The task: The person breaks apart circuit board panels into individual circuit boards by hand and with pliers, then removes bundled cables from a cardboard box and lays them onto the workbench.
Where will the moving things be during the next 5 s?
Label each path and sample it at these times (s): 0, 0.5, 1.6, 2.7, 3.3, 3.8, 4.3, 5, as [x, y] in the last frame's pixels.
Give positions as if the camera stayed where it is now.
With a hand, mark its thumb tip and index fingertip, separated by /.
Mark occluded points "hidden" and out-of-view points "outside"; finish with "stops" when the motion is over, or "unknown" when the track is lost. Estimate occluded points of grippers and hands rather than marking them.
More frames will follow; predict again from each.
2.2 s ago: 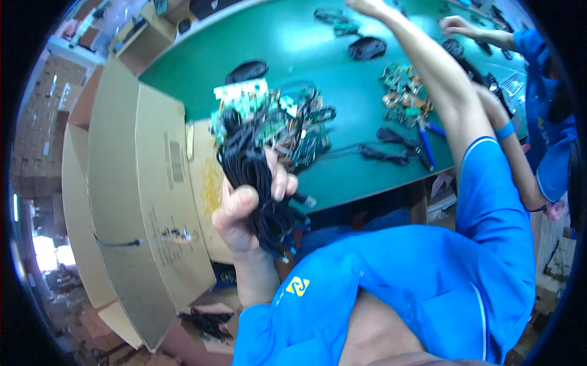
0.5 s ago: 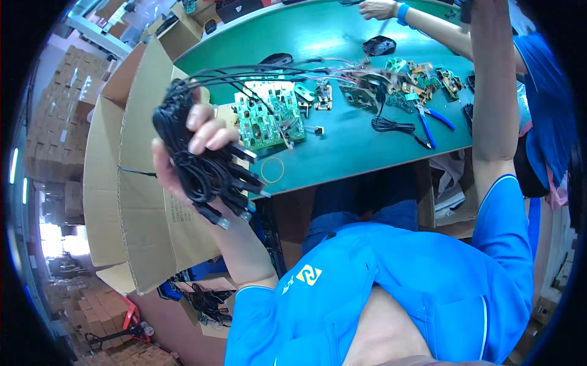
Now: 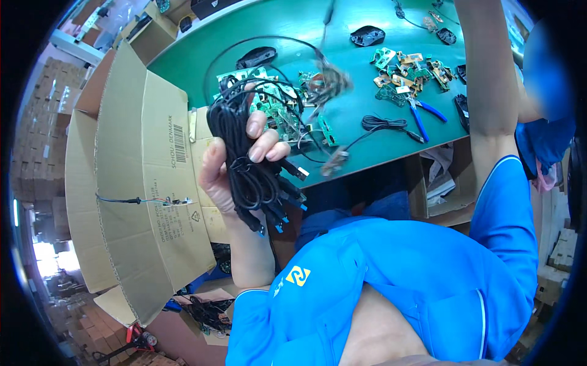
bunch of black USB cables with boards: [246, 160] [248, 120] [262, 119] [264, 118] [277, 176] [281, 206] [323, 208] [270, 144]
coiled black cable with small board: [385, 124] [385, 124] [385, 124] [385, 124] [381, 127] [492, 91] [318, 27] [186, 43]
coiled black cable with brown board: hidden [316, 16] hidden [266, 27] stops
left hand: [211, 147]/[250, 90] [221, 135]/[260, 90] [236, 150]/[269, 123] [259, 149]/[287, 118] [209, 155]/[251, 104] [202, 138]/[241, 105] [261, 126]/[291, 92] [292, 178]/[312, 124]

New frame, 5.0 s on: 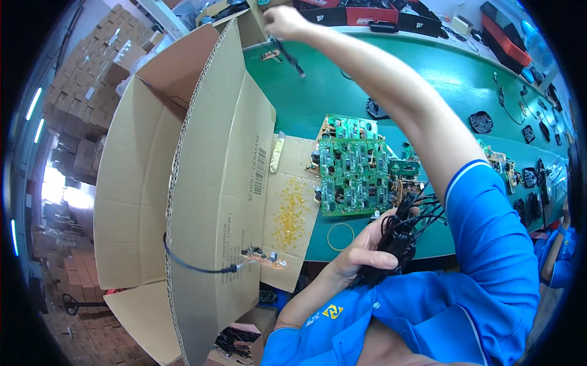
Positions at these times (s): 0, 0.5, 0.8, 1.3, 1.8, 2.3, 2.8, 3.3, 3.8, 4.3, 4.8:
bunch of black USB cables with boards: [396, 240] [399, 233] [427, 242] [502, 285] [533, 286] [495, 174] [464, 169] [475, 192] stops
coiled black cable with small board: [284, 50] [277, 69] stops
blue-handled pliers: [489, 215] [489, 215] [489, 215] [489, 215] [489, 215] [489, 215] [489, 215] [489, 215] [488, 222] [488, 246] [496, 246]
small brown circuit board: hidden hidden hidden hidden hidden hidden hidden hidden [403, 160] [445, 190] [463, 240]
left hand: [391, 266]/[415, 211] [393, 250]/[415, 214] [420, 225]/[420, 200] [481, 237]/[478, 212] [536, 175]/[524, 155] [502, 136]/[498, 127] [453, 150]/[441, 141] [447, 169]/[435, 135] [402, 148]/[401, 129] [435, 187]/[437, 180] [457, 238]/[457, 233]
right hand: [269, 28]/[267, 21] [360, 89]/[354, 83] [464, 196]/[457, 187] [468, 259]/[474, 225] [495, 222]/[491, 182] [463, 114]/[450, 124] [467, 133]/[465, 126] [481, 226]/[497, 205] [485, 233]/[492, 214] [471, 251]/[467, 239] [474, 250]/[470, 237]

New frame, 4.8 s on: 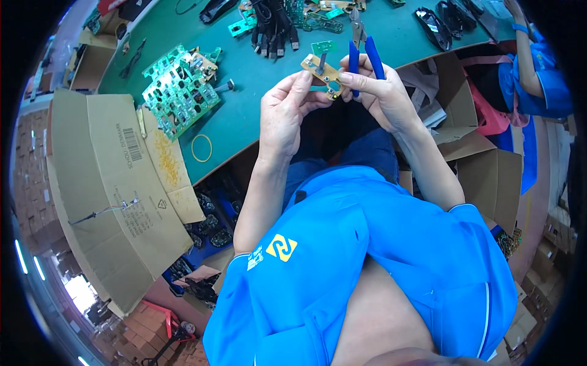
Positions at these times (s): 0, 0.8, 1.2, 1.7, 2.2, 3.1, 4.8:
blue-handled pliers: [362, 50] [395, 21] [389, 34] [394, 30] [389, 28] [385, 27] outside
small brown and green circuit board: [205, 64] [205, 64] [197, 55] hidden hidden hidden hidden
left hand: [305, 75]/[316, 71] [198, 66]/[195, 51] [207, 58]/[202, 48] outside [211, 55]/[208, 45] [270, 12]/outside [285, 146]/[256, 58]
right hand: [345, 75]/[341, 67] [375, 25]/[383, 18] [373, 39]/[382, 24] [376, 37]/[385, 24] [374, 36]/[379, 21] [370, 37]/[376, 21] unknown

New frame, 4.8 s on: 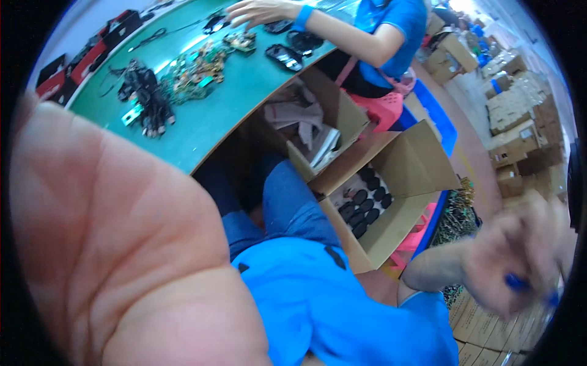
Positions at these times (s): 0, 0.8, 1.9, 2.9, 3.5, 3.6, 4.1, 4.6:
coiled black cable with brown board: [100, 82] [100, 82] [90, 66] [83, 32] [106, 24] [132, 31] outside outside
coiled black cable with green board: hidden hidden [80, 74] hidden hidden [79, 43] hidden hidden
blue-handled pliers: [523, 284] [183, 133] [189, 128] stops

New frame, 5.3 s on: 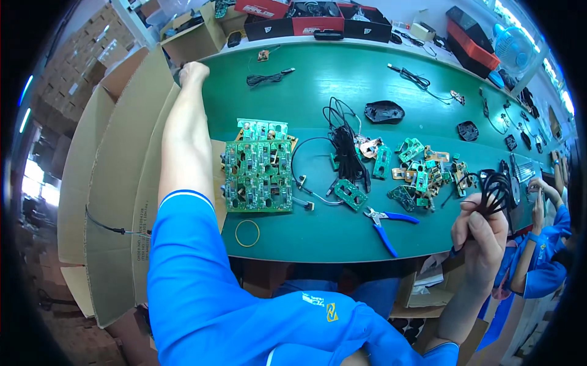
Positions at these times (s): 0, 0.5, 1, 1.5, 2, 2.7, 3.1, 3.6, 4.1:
coiled black cable with brown board: [491, 197] [511, 241] [468, 194] [411, 206] hidden hidden hidden hidden hidden
coiled black cable with green board: [181, 75] [190, 97] [245, 202] hidden hidden hidden hidden hidden hidden
left hand: [203, 69]/[197, 69] [282, 33]/[288, 26] [388, 262]/[398, 259] [332, 180]/[329, 142] outside outside outside outside [398, 356]/[406, 349]
right hand: [473, 218]/[464, 199] [498, 277]/[477, 271] [442, 150]/[420, 139] [398, 228]/[397, 219] unknown

